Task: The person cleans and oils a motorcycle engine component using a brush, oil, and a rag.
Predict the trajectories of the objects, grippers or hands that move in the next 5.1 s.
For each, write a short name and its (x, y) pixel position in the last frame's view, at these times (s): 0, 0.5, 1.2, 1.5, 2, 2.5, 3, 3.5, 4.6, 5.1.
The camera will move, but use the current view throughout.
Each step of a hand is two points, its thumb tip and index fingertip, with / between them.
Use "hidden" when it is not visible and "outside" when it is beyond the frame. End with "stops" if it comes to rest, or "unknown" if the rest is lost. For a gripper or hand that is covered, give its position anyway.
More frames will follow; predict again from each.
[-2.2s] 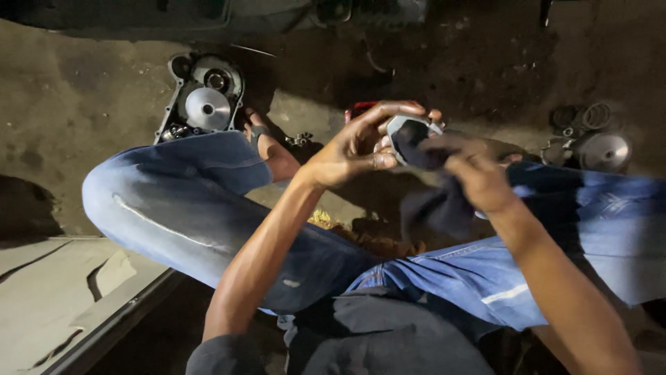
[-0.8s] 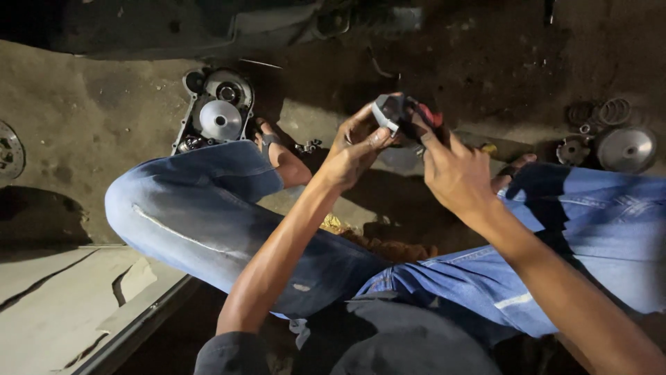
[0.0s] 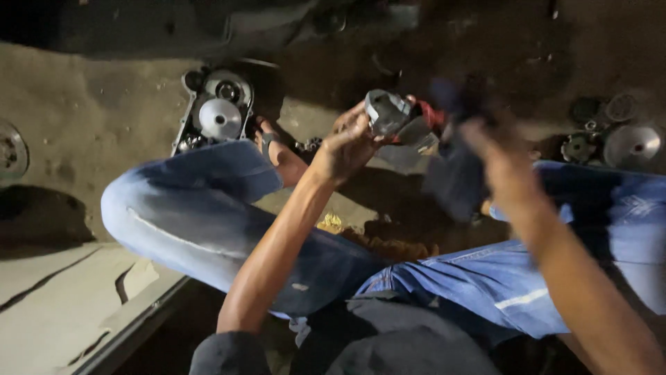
silver conical metal housing: (387, 114) (402, 123) (418, 145) (414, 138) (420, 152) (417, 140) (422, 141) (416, 121) (413, 126) (407, 138)
dark navy rag: (456, 151) (445, 116) (442, 146) (474, 131) (444, 151) (478, 118) (451, 145) (437, 131) (465, 167) (440, 143)
left hand: (361, 119)/(393, 98) (378, 105)/(412, 117) (404, 124)/(427, 141) (395, 116)/(422, 135) (410, 130)/(425, 141) (394, 120)/(428, 139) (402, 124)/(433, 135) (413, 140)/(403, 110) (423, 154)/(393, 107) (416, 163)/(366, 98)
right hand: (467, 127)/(464, 119) (460, 126)/(471, 102) (431, 140)/(426, 122) (461, 105)/(467, 93) (424, 151)/(419, 121) (478, 91)/(484, 85) (434, 129)/(447, 118) (430, 147)/(429, 121) (471, 133)/(462, 116) (446, 144)/(440, 126)

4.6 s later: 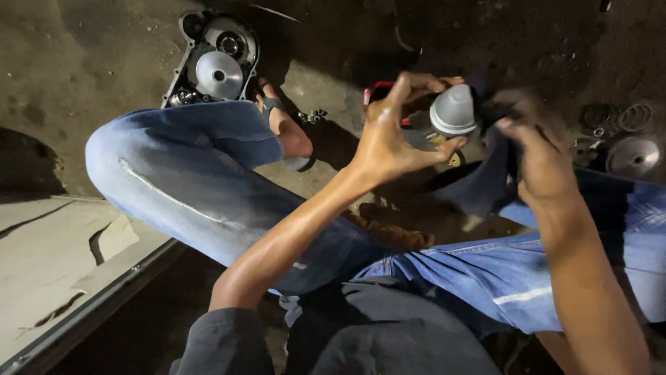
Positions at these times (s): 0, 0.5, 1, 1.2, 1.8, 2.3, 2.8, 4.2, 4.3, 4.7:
silver conical metal housing: (454, 110) (444, 123) (458, 133) (470, 129) (456, 131) (449, 127) (462, 120) (456, 112) (454, 109) (466, 111)
dark navy rag: (489, 161) (472, 133) (486, 147) (496, 147) (477, 113) (474, 126) (481, 118) (482, 114) (474, 129) (478, 133)
left hand: (459, 142)/(436, 87) (448, 151)/(407, 72) (454, 157)/(468, 104) (461, 159)/(459, 84) (450, 162)/(442, 68) (449, 153)/(444, 81) (455, 140)/(459, 92) (448, 148)/(450, 66) (445, 144)/(446, 59) (454, 156)/(447, 69)
right hand: (502, 127)/(494, 107) (478, 135)/(475, 115) (474, 124)/(485, 108) (509, 106)/(487, 106) (485, 117)/(487, 104) (465, 135)/(466, 122) (474, 125)/(483, 105) (477, 108)/(484, 91) (479, 111)/(485, 91) (461, 133)/(489, 89)

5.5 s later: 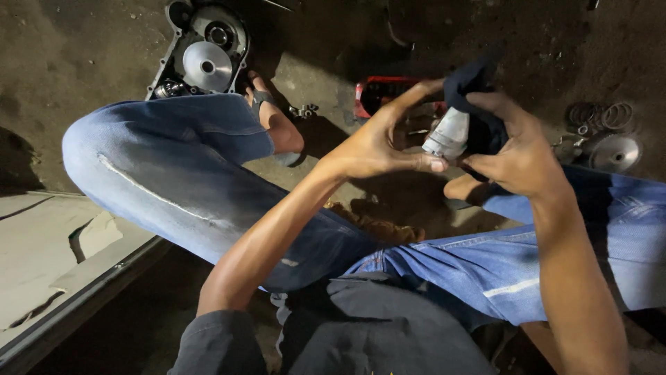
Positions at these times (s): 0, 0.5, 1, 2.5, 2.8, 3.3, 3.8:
silver conical metal housing: (448, 133) (444, 121) (447, 123) (433, 113) (427, 115) (437, 121) (441, 115)
dark navy rag: (479, 109) (514, 103) (474, 129) (446, 123) (439, 118) (451, 110) (450, 68)
left hand: (441, 172)/(451, 82) (444, 159)/(457, 84) (451, 160)/(460, 91) (429, 141)/(442, 87) (432, 142)/(438, 92) (441, 144)/(444, 84) (443, 148)/(439, 85)
right hand: (462, 159)/(466, 100) (508, 118)/(518, 93) (485, 146)/(481, 132) (454, 129)/(448, 115) (454, 125)/(451, 105) (466, 118)/(458, 100) (470, 105)/(452, 94)

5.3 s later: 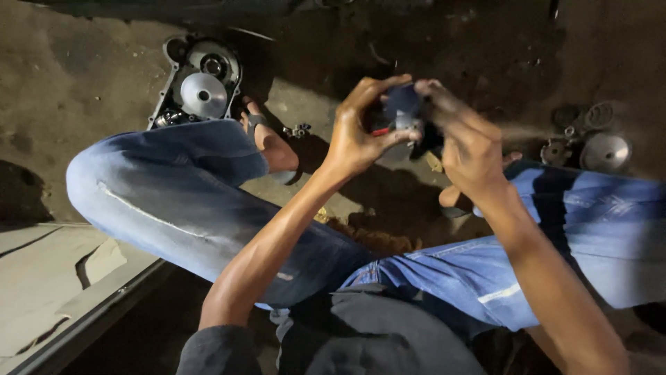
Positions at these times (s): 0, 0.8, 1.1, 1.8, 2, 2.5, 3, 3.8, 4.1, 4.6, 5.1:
silver conical metal housing: (407, 121) (419, 115) (426, 123) (422, 113) (414, 98) (414, 105) (425, 138) (423, 138) (423, 111) (430, 121) (435, 133)
dark navy rag: (414, 112) (449, 104) (431, 96) (490, 106) (441, 114) (430, 100) (442, 134) (438, 146) (471, 123) (433, 132) (503, 99)
left hand: (420, 138)/(406, 76) (420, 142)/(411, 86) (424, 149)/(423, 102) (409, 129)/(421, 96) (396, 109)/(412, 89) (418, 132)/(402, 92) (422, 165)/(420, 118) (416, 162)/(426, 117) (407, 127)/(412, 95) (409, 123)/(426, 122) (406, 128)/(430, 127)
right hand: (453, 126)/(425, 110) (459, 109)/(457, 77) (422, 131)/(432, 86) (521, 97)/(500, 79) (448, 131)/(450, 81) (440, 123)/(434, 92) (443, 119)/(442, 118) (443, 115)/(442, 112) (520, 79)/(502, 63) (436, 124)/(444, 90) (512, 86)/(530, 65)

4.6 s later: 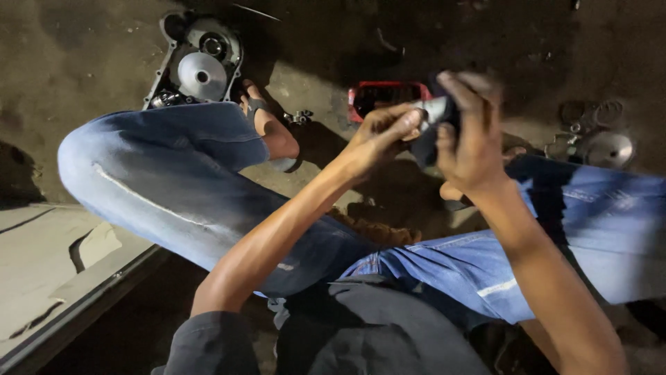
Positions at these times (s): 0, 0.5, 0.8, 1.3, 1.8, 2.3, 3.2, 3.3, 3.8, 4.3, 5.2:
silver conical metal housing: (434, 112) (438, 126) (426, 117) (416, 85) (403, 90) (410, 86) (445, 130) (443, 131) (420, 132) (435, 124) (427, 124)
dark navy rag: (437, 125) (508, 91) (445, 94) (468, 90) (428, 99) (435, 104) (463, 110) (471, 116) (442, 114) (516, 126) (448, 100)
left hand: (412, 115)/(429, 114) (409, 120)/(433, 119) (404, 109)/(427, 112) (390, 93)/(420, 96) (397, 104)/(406, 101) (402, 104)/(409, 101) (443, 159)/(427, 103) (442, 161)/(428, 104) (430, 159)/(418, 97) (429, 154)/(420, 102) (426, 133)/(432, 108)
right hand: (441, 116)/(451, 80) (519, 78)/(538, 56) (443, 115)/(447, 78) (469, 94)/(482, 67) (415, 120)/(416, 107) (425, 122)/(423, 107) (481, 101)/(462, 102) (475, 101)/(471, 108) (434, 123)/(426, 97) (551, 89)/(563, 69) (439, 111)/(453, 90)

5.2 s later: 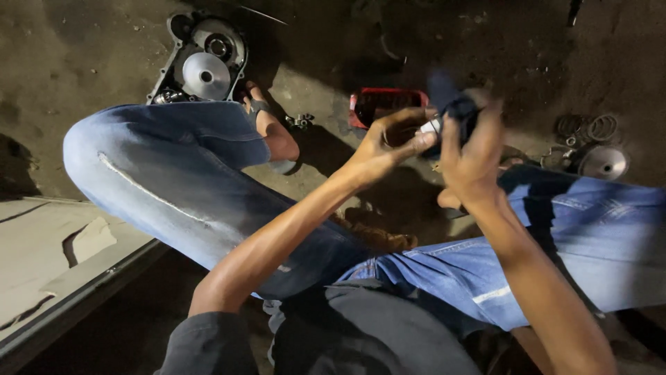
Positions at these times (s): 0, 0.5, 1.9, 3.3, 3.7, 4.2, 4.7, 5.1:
silver conical metal housing: (432, 130) (429, 124) (435, 112) hidden (413, 119) (409, 150) (428, 137) (430, 133)
dark navy rag: (454, 108) (446, 122) (491, 96) (432, 123) (456, 123) (445, 142) (445, 152) (474, 150)
left hand: (431, 139)/(436, 116) (422, 123)/(436, 115) (432, 144)/(411, 73) (401, 149)/(423, 96) (417, 152)/(413, 91) (420, 160)/(423, 109) (419, 165)/(431, 118) (426, 162)/(427, 109)
right hand: (444, 118)/(459, 99) (446, 127)/(453, 101) (519, 83)/(488, 70) (428, 129)/(436, 121) (461, 106)/(478, 100) (444, 127)/(455, 108) (436, 140)/(441, 120) (471, 124)/(488, 111)

